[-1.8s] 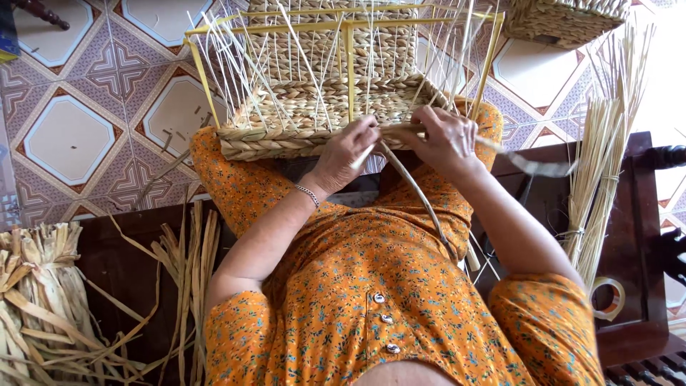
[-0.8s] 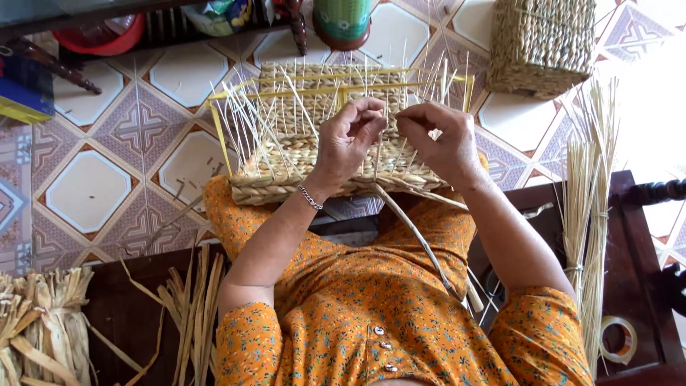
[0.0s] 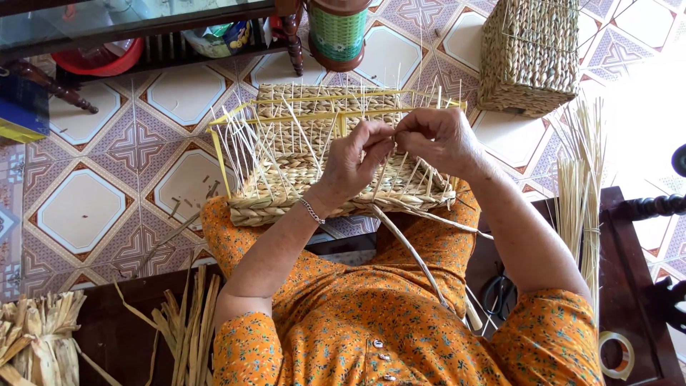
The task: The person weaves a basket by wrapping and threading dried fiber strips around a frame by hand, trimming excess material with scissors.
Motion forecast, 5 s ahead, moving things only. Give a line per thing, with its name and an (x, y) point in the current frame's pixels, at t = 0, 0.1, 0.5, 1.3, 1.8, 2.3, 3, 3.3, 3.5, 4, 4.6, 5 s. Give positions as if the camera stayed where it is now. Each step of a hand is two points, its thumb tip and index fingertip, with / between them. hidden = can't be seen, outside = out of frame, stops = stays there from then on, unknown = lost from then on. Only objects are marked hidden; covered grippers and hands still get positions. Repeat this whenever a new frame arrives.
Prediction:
unfinished woven basket with yellow frame: (339, 172) (340, 172) (344, 171) (345, 167) (346, 166) (343, 165) (348, 153) (348, 153) (348, 153) (357, 147) (344, 146) (338, 147)
black scissors: (497, 289) (497, 289) (497, 289) (497, 289) (497, 289) (497, 289) (497, 289) (497, 289) (497, 289) (497, 289) (515, 249) (544, 258)
thin white fiber sliver: hidden hidden hidden hidden hidden (421, 145) (480, 182) (473, 174) (469, 186) (396, 196) (321, 206) (325, 199)
left hand: (392, 143)/(388, 133) (394, 146)/(392, 139) (401, 140)/(402, 129) (407, 144)/(405, 133) (412, 138)/(410, 133) (367, 137)/(370, 144) (286, 162)/(290, 161) (312, 194)/(286, 177) (372, 210)/(373, 199) (381, 189)/(378, 187) (362, 185)/(364, 179) (357, 186)/(358, 179)
right hand: (403, 137)/(398, 136) (404, 135)/(400, 135) (415, 128)/(407, 133) (415, 138)/(412, 141) (416, 130)/(410, 138) (437, 137)/(432, 140) (498, 176)/(494, 177) (491, 169)/(489, 171) (482, 183)/(481, 183) (519, 216)/(512, 219) (497, 273)/(512, 268) (541, 259)/(545, 259)

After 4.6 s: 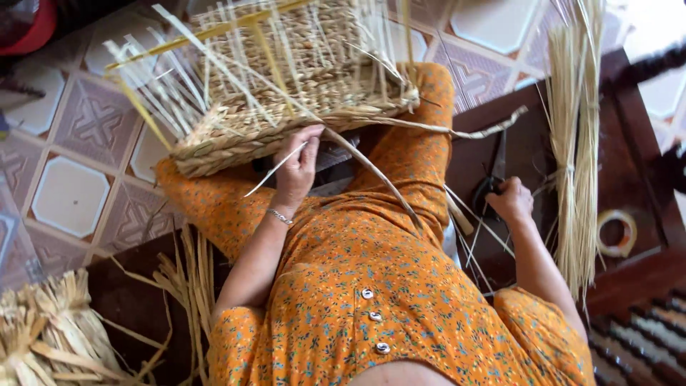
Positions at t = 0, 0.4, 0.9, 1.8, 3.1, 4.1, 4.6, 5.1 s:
unfinished woven basket with yellow frame: (281, 94) (274, 96) (270, 103) (272, 106) (286, 101) (290, 98) (288, 103) (289, 105)
black scissors: (496, 177) (533, 183) (348, 186) (341, 169) (516, 147) (491, 178) (457, 220) (457, 220)
dried fiber strip with kinked tip: (448, 131) (448, 131) (448, 131) (448, 131) (448, 131) (458, 192) (403, 133) (359, 110)
thin white fiber sliver: (274, 169) (278, 161) (279, 146) (280, 149) hidden hidden hidden hidden
left hand: (316, 136)/(317, 129) (311, 138)/(309, 130) (306, 130)/(302, 129) (310, 138)/(304, 138) (349, 148)/(341, 147) (337, 99)/(338, 95) (349, 117)/(343, 110) (340, 141)/(350, 115)
right hand: (488, 195)/(505, 187) (533, 175)/(537, 174) (414, 180)/(412, 148) (396, 166)/(384, 136) (514, 160)/(529, 144) (482, 164)/(478, 163) (406, 151)/(398, 143) (365, 107)/(363, 101)

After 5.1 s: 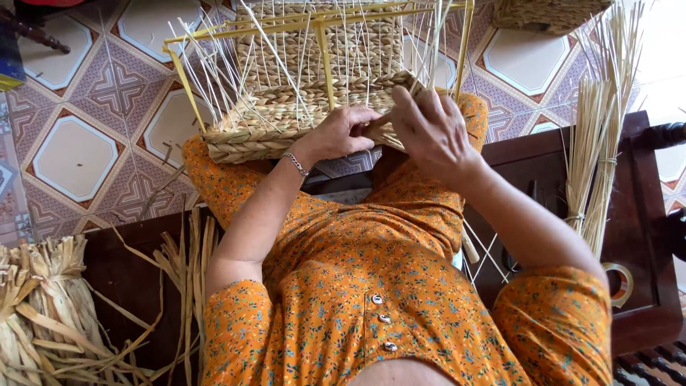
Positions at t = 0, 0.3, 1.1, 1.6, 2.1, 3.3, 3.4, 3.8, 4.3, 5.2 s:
unfinished woven basket with yellow frame: (327, 102) (328, 101) (328, 102) (326, 104) (326, 102) (324, 99) (322, 101) (326, 99) (324, 98) (297, 107)
short dried fiber strip: (408, 189) (408, 189) (405, 138) (419, 146) (433, 184) (421, 145) (422, 144) (427, 141) (449, 145) hidden
dried fiber strip with kinked tip: (391, 118) (462, 141) (431, 201) (471, 182) (517, 161) (519, 169) (499, 157) (426, 112) (435, 116) hidden
left hand: (369, 144)/(383, 121) (403, 140)/(382, 131) (377, 120)/(374, 117) (383, 116)/(391, 115) (402, 150)/(394, 132) (395, 112)/(401, 108) (400, 115)/(406, 114) (410, 147)/(407, 129) (403, 120)/(405, 114) (370, 133)/(361, 106)
right hand: (406, 113)/(404, 108) (425, 117)/(433, 126) (411, 141)/(425, 141) (405, 163)/(404, 138) (415, 129)/(419, 124) (425, 160)/(435, 149) (436, 147)/(443, 142) (438, 106)/(445, 105) (437, 119)/(455, 119) (422, 118)/(444, 126)

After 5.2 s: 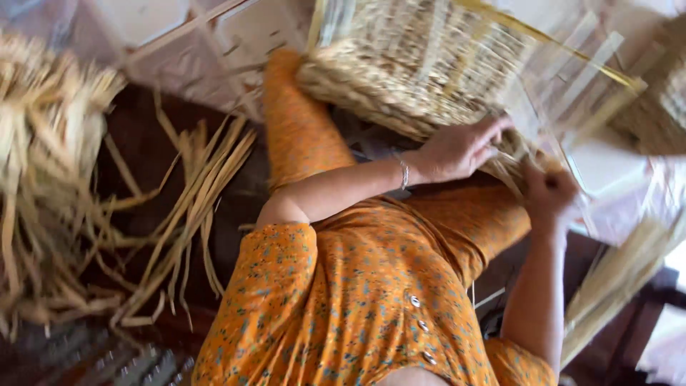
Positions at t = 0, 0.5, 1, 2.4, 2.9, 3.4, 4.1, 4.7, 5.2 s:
unfinished woven basket with yellow frame: (434, 80) (464, 89) (463, 91) (478, 84) (487, 87) (476, 85) (473, 83) (477, 80) (471, 79)
dried fiber strip with kinked tip: hidden hidden hidden (574, 232) hidden hidden outside (680, 242) (623, 236)
long wide pale fiber strip: hidden hidden (198, 194) hidden (664, 255) (638, 250) (663, 244) (636, 272) (612, 278)
left hand: (493, 152)/(509, 123) (225, 131)/(224, 125) (219, 139)/(221, 137) (525, 153)/(541, 143) (514, 166)/(539, 146) (527, 145)/(531, 145) (526, 156)/(545, 153) (539, 166)/(543, 161) (536, 160)/(534, 160)
right hand: (529, 166)/(541, 185) (546, 185)/(552, 192) (546, 182)/(555, 194) unknown

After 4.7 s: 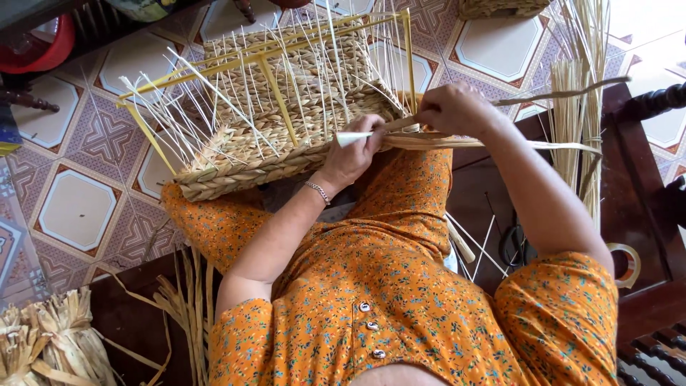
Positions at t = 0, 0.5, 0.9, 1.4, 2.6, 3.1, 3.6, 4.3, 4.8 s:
dried fiber strip with kinked tip: (514, 101) (483, 127) (495, 105) (537, 116) hidden hidden (409, 51) (434, 67) (459, 106)
long wide pale fiber strip: (514, 145) (509, 160) (511, 153) (521, 135) (509, 149) (516, 125) (510, 149) (490, 193) (451, 174)
left hand: (383, 131)/(384, 125) (383, 126)/(381, 128) (375, 112)/(387, 97) (388, 140)/(401, 127) (396, 115)/(392, 97) (402, 139)/(411, 124) (399, 114)/(392, 106) (419, 115)/(402, 127) (415, 116)/(404, 129)
right hand: (414, 120)/(422, 121) (400, 131)/(419, 126) (423, 150)/(423, 134) (433, 121)/(435, 119) (429, 128)/(436, 121) (439, 141)/(446, 126) (425, 110)/(423, 103) (441, 115)/(448, 123) (442, 121)/(446, 107)

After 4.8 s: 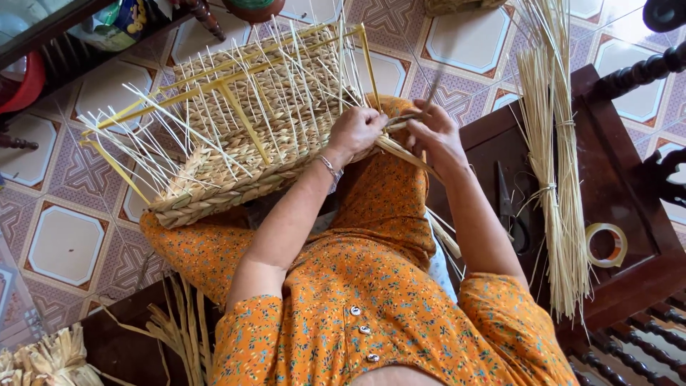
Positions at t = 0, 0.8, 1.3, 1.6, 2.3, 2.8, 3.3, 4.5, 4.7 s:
unfinished woven basket with yellow frame: (259, 139) (252, 142) (187, 119) (202, 118) (259, 132) (259, 144) (271, 138) (260, 141) (267, 138)
dried fiber strip with kinked tip: (427, 105) (443, 102) (320, 68) (310, 49) (291, 189) (290, 210) (303, 256) (308, 254) (312, 254)
long wide pale fiber strip: (429, 172) (412, 165) (334, 201) (294, 235) (320, 272) (324, 284) (324, 196) (336, 157) (343, 176)
left hand: (387, 118)/(378, 132) (383, 118)/(374, 126) (226, 71)/(226, 94) (153, 89)/(155, 116) (196, 188)/(184, 190) (228, 217)/(217, 198) (226, 213)/(227, 199) (229, 198)/(222, 195) (225, 190)/(216, 188)
right hand: (412, 121)/(415, 107) (403, 130)/(404, 123) (349, 95)/(358, 85) (337, 88)/(339, 79) (350, 129)/(370, 89) (238, 197)/(227, 192) (245, 231)/(225, 223) (244, 180)/(246, 167) (253, 191)/(261, 182)

